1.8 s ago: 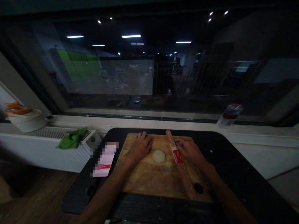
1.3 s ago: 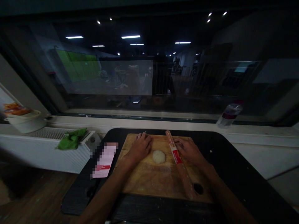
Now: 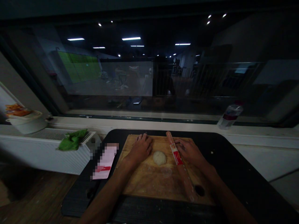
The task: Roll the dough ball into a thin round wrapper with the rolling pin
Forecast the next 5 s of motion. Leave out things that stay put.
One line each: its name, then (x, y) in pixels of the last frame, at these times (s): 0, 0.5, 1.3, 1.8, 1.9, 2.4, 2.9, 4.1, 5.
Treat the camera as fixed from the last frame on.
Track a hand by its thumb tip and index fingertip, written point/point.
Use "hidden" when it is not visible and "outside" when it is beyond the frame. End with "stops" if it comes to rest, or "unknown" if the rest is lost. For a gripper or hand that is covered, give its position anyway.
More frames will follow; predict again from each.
wooden rolling pin with red label: (180, 163) (180, 163) (180, 163) (178, 163) (178, 163) (178, 159) (183, 158) (184, 162) (186, 162)
left hand: (152, 143)/(152, 141) (152, 143)/(153, 141) (155, 141)/(157, 145) (155, 140)/(154, 144) (154, 140)/(155, 143) (154, 141)/(157, 142) (156, 141)/(157, 143) (165, 152)/(164, 155) (165, 150)/(163, 144)
right hand: (177, 145)/(172, 145) (177, 145)/(172, 144) (175, 143)/(172, 142) (171, 157)/(168, 141) (171, 161)/(167, 139) (172, 156)/(167, 137) (177, 152)/(175, 134) (179, 140)/(176, 137) (184, 135)/(188, 123)

